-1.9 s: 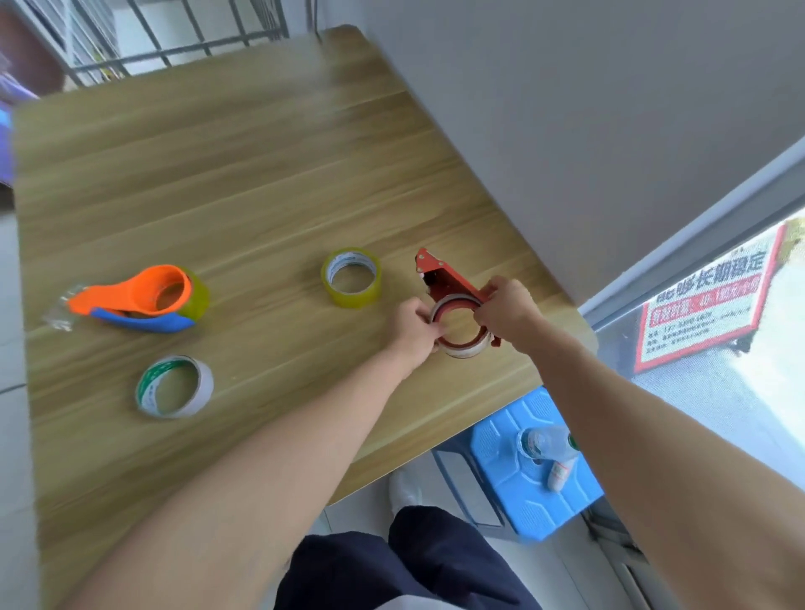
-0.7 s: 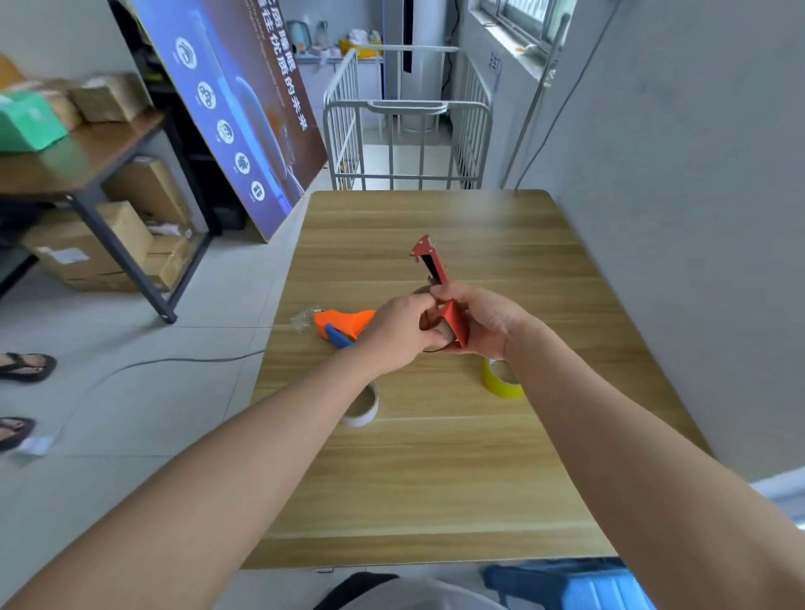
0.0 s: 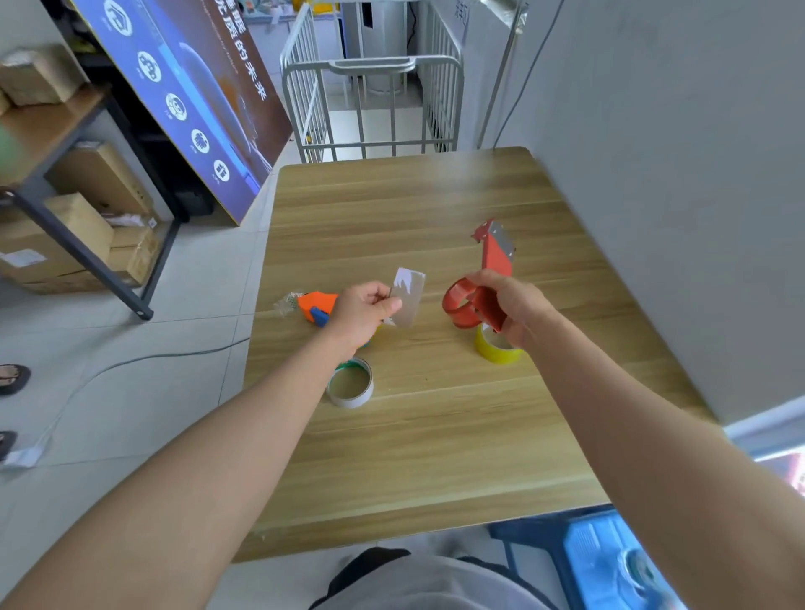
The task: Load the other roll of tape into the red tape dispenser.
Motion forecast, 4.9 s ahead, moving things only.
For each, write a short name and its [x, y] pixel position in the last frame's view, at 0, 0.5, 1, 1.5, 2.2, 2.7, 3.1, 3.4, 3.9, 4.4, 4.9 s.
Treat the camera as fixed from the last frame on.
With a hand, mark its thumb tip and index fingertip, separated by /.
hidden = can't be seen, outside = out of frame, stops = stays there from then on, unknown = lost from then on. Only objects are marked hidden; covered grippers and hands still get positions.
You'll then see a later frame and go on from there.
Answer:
red tape dispenser: [484, 279] [517, 295] [547, 295] [611, 312] [613, 309] [575, 254] [509, 236] [467, 233] [432, 231] [388, 238] [375, 254]
nearly empty white tape roll: [406, 298] [421, 369] [427, 373] stops
yellow tape roll: [499, 342] [499, 342] [499, 342] [502, 334] [511, 319] [482, 268] [421, 264] [380, 253] [338, 242] [335, 267] [344, 279]
left hand: [397, 305]/[398, 305] [417, 381]/[414, 383] [436, 374]/[434, 371] [515, 356]/[513, 338] [522, 323]/[519, 317] [470, 242]/[479, 248] [403, 217]/[420, 244] [368, 232]/[372, 232] [311, 227]/[328, 229] [341, 259]/[334, 254] [360, 288]/[363, 277]
right hand: [464, 277]/[472, 287] [502, 310]/[501, 313] [526, 318]/[542, 310] [586, 340]/[607, 326] [585, 335]/[609, 324] [545, 283]/[566, 272] [478, 268]/[504, 254] [437, 266]/[464, 252] [404, 265]/[434, 250] [362, 282]/[400, 251] [355, 300]/[377, 271]

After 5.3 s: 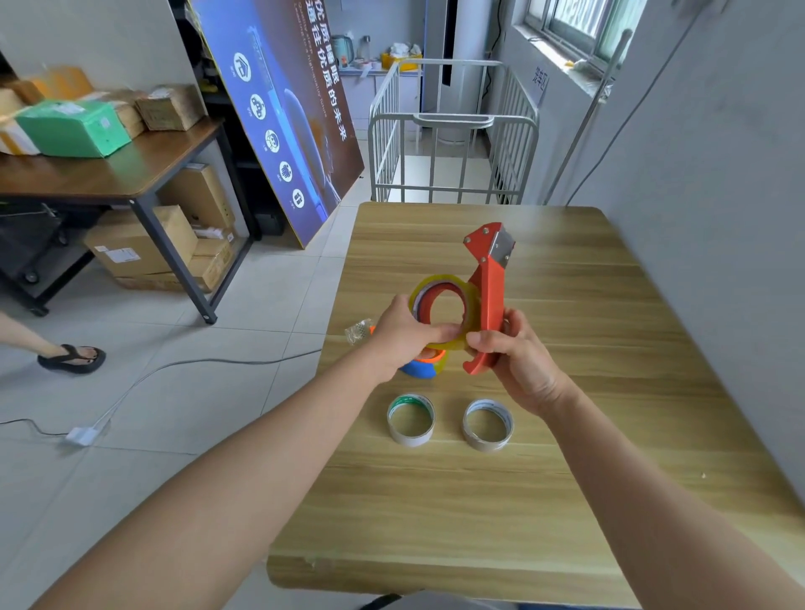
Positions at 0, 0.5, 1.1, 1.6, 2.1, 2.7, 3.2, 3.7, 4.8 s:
red tape dispenser: [483, 298] [484, 326] [461, 359] [461, 362] [474, 384] [494, 400] [481, 397] [513, 396] [561, 358]
yellow tape roll: [444, 312] [451, 333] [444, 328] hidden hidden [494, 433] hidden hidden [582, 394]
left hand: [466, 328]/[429, 304] [434, 332]/[453, 302] [439, 320]/[440, 319] [426, 314]/[428, 320] [422, 316]/[423, 317] [408, 310]/[409, 309] [395, 315]/[399, 316] [394, 302]/[400, 304] [537, 357]/[550, 350]
right hand: [468, 341]/[474, 311] [473, 357]/[446, 334] [465, 399]/[452, 366] [465, 397]/[452, 368] [476, 408]/[472, 401] [492, 415]/[486, 416] [488, 430]/[477, 418] [511, 420]/[503, 414] [557, 360]/[563, 365]

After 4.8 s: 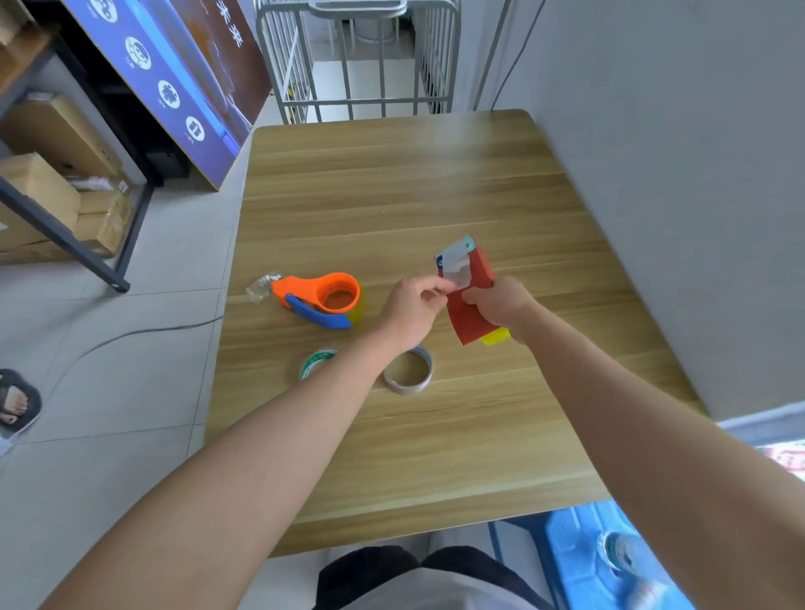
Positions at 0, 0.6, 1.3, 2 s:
red tape dispenser: [470, 292] [457, 274] [445, 267] [445, 267]
yellow tape roll: [493, 327] [481, 283] [472, 275] [469, 275]
left hand: [440, 296]/[454, 287] [429, 307]/[435, 294] [408, 302]/[406, 297] [398, 309]/[389, 302]
right hand: [465, 295]/[474, 298] [449, 283]/[458, 284] [453, 283]/[454, 281] [458, 297]/[453, 281]

